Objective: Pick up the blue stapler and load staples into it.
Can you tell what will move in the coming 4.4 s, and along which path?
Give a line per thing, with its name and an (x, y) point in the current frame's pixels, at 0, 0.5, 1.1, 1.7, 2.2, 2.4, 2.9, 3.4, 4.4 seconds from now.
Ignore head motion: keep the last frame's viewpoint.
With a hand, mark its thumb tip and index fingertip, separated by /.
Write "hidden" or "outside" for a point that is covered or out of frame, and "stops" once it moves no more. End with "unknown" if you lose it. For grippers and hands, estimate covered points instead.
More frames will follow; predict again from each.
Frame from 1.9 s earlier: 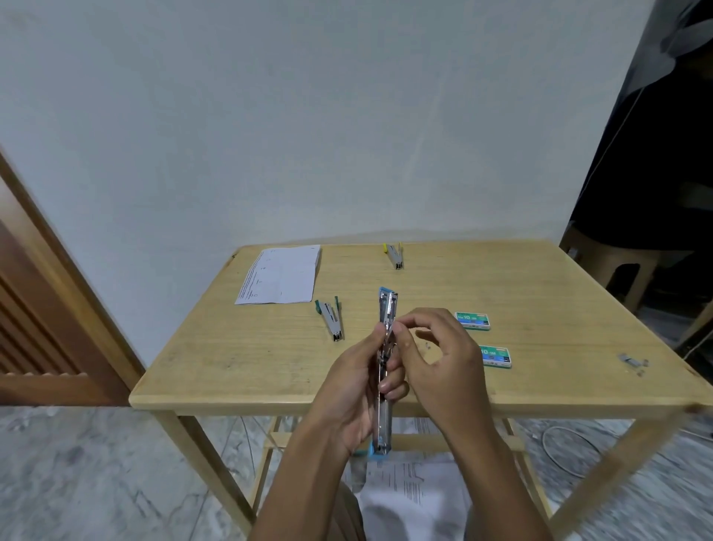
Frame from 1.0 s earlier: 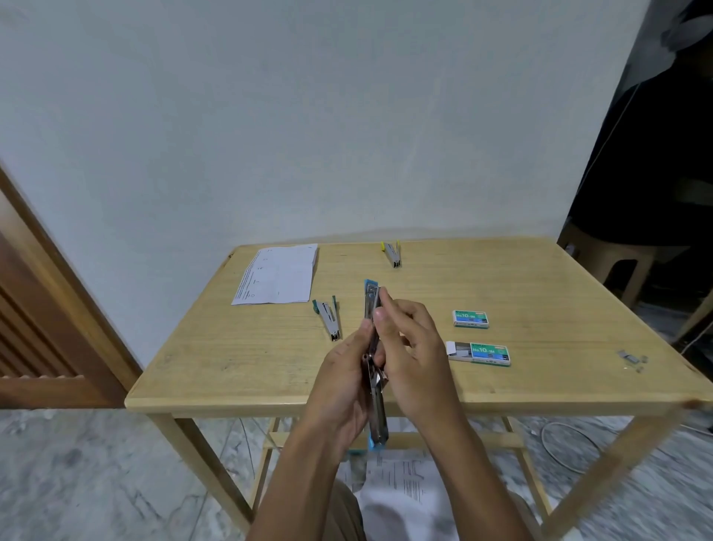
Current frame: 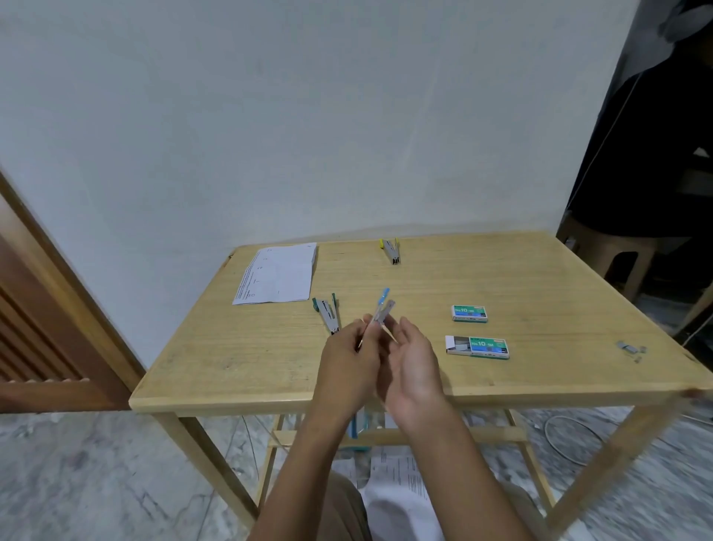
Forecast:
blue stapler: (379, 318) (357, 347) (371, 342) stops
open staple box: (478, 347) (478, 347) (478, 347) (478, 347) (461, 341) (461, 341) (463, 341) (471, 345) hidden
left hand: (375, 320)/(387, 343) (359, 313)/(374, 321) (378, 312)/(389, 320) (377, 310)/(389, 318) (375, 311)/(388, 318) (376, 311)/(389, 317) stops
right hand: (396, 321)/(368, 315) (443, 297)/(427, 289) (425, 294)/(412, 283) (459, 341)/(454, 340) (458, 332)/(461, 336) (453, 331)/(457, 333) (458, 336)/(452, 331) (458, 329)/(461, 332) (382, 304)/(374, 305)

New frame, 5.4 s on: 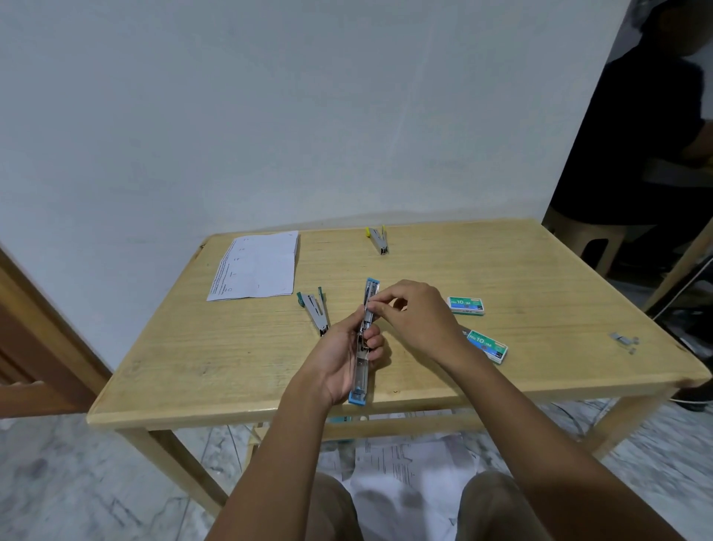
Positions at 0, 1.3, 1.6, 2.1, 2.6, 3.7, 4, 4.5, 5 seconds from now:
blue stapler: (363, 341) (363, 340) (361, 340) (363, 340) (364, 342) (362, 344) (363, 343) (386, 310) (380, 315)
left hand: (370, 304)/(378, 324) (363, 309)/(383, 319) (359, 308)/(378, 317) (362, 311)/(383, 317) (361, 311)/(383, 316) (358, 311)/(376, 319) (356, 310)/(378, 317) (384, 312)/(404, 319) (375, 308)/(409, 318)
right hand: (368, 303)/(368, 303) (370, 338)/(372, 334) (365, 349)/(365, 340) (364, 314)/(365, 311) (367, 308)/(367, 304) (372, 341)/(369, 335) (368, 404)/(365, 362) (391, 280)/(391, 270) (386, 275)/(380, 288)

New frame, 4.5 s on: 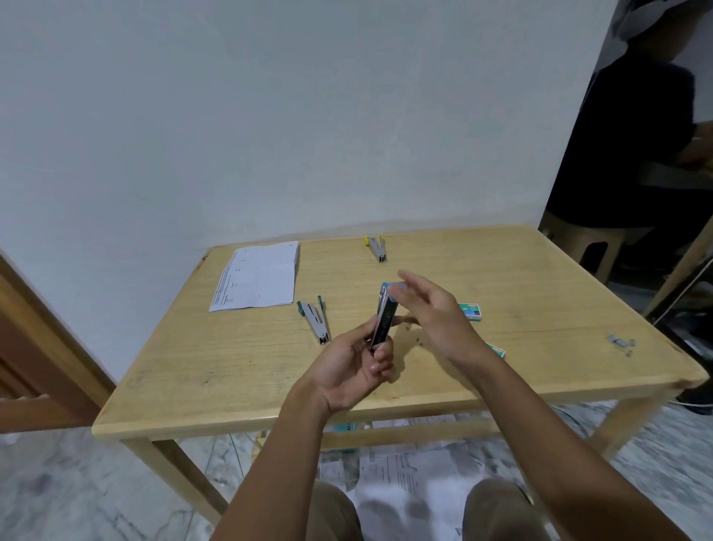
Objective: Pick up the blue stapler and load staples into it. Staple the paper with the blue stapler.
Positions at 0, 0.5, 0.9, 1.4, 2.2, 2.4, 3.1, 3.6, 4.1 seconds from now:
blue stapler: (383, 317) (378, 323) (398, 290) (375, 273) (365, 249) (360, 247) (399, 298) (434, 307) (427, 320)
white printed paper: (254, 275) (254, 275) (254, 275) (264, 272) (264, 249) (280, 235) (333, 245) (346, 267) (349, 268)
left hand: (381, 319)/(402, 326) (373, 315)/(407, 324) (317, 280)/(330, 292) (260, 286)/(223, 284) (223, 249)/(233, 248) (229, 239)/(243, 232) (321, 261)/(333, 263) (323, 280)/(330, 266) (366, 307)/(369, 295)
right hand: (387, 288)/(387, 278) (382, 283)/(377, 296) (381, 251)/(375, 270) (354, 238)/(353, 255) (333, 233)/(338, 257) (326, 233)/(338, 253) (357, 280)/(367, 309) (390, 289)/(399, 299) (387, 297)/(387, 304)

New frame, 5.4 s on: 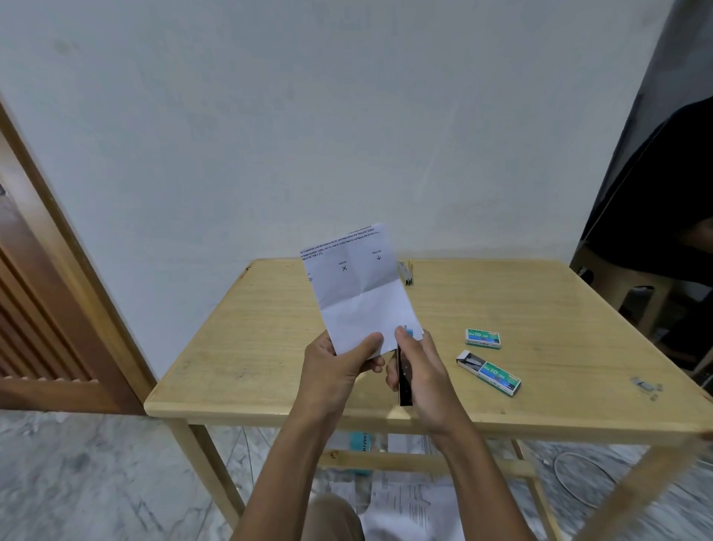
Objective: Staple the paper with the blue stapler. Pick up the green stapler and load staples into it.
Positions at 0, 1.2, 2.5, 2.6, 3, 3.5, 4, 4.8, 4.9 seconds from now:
blue stapler: (404, 368) (408, 374) (389, 298) (385, 293) (384, 295) (375, 271) stops
green stapler: (336, 327) (336, 327) (336, 327) (336, 327) (336, 327) (336, 327) (334, 327) (368, 344) (378, 356)
white printed paper: (360, 290) (365, 294) (295, 304) stops
left hand: (378, 335)/(376, 330) (369, 327)/(373, 328) (299, 323)/(293, 321) (299, 323)/(293, 320) (297, 325)/(294, 327) (296, 325)/(295, 330) (296, 324)/(295, 328) (362, 326)/(368, 364) (374, 338)/(381, 365)
right hand: (395, 328)/(390, 343) (399, 324)/(381, 335) (383, 295)/(399, 301) (377, 291)/(395, 296) (393, 310)/(392, 304) (379, 282)/(377, 291) (343, 312)/(353, 329) (383, 326)/(388, 331) (384, 336)/(395, 334)

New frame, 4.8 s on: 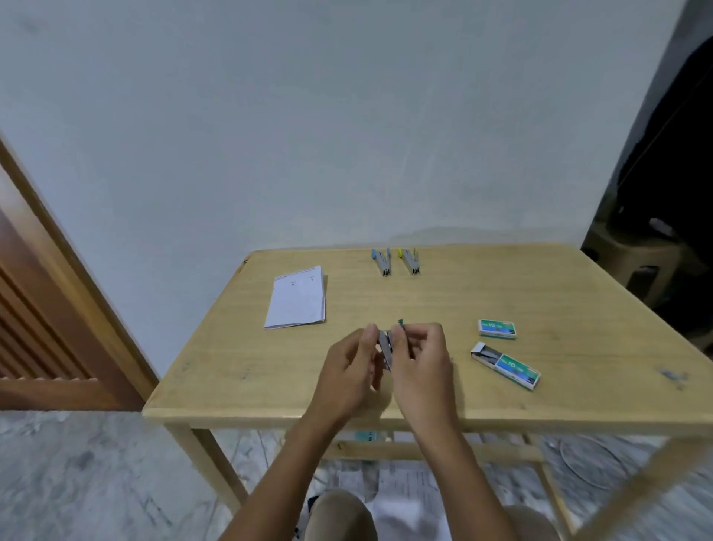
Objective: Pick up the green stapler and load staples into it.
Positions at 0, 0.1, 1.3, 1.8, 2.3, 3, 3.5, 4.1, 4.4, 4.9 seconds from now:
green stapler: (387, 347) (396, 358) (408, 415) (408, 407) (399, 402) (394, 403) (392, 394) (397, 351) (385, 360) (389, 356)
left hand: (373, 323)/(381, 362) (386, 336)/(395, 364) (419, 372)/(436, 398) (421, 367)/(431, 380) (409, 355)/(437, 368) (401, 352)/(409, 391) (393, 345)/(411, 359) (393, 342)/(405, 361) (389, 327)/(399, 334) (395, 324)/(405, 332)
right hand: (395, 322)/(401, 327) (397, 333)/(410, 331) (439, 343)/(431, 328) (432, 356)/(424, 331) (421, 350)/(414, 346) (420, 367)/(419, 371) (422, 357)/(411, 350) (429, 361)/(428, 342) (460, 320)/(443, 309) (448, 311)/(429, 314)

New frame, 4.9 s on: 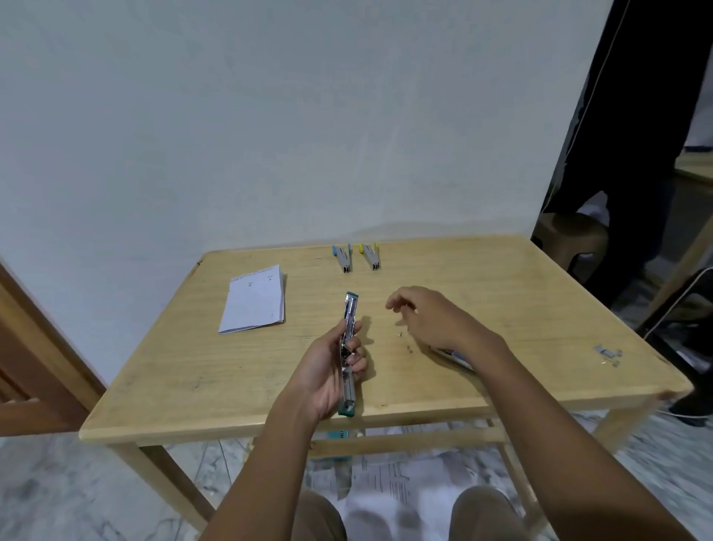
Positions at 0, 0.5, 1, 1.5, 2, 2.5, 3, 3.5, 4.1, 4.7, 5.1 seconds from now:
strip of staples: hidden hidden hidden (414, 307) (356, 319) (355, 320) (354, 320) hidden hidden hidden hidden
right hand: (406, 304)/(387, 308) (446, 338)/(443, 343) (441, 329)/(444, 340) (416, 308)/(410, 302) (361, 315)/(352, 316) (358, 315)/(350, 315) (354, 315)/(355, 313) (359, 320)/(356, 322) (364, 323)/(355, 315) (358, 345)/(357, 340) (362, 337)/(356, 331)

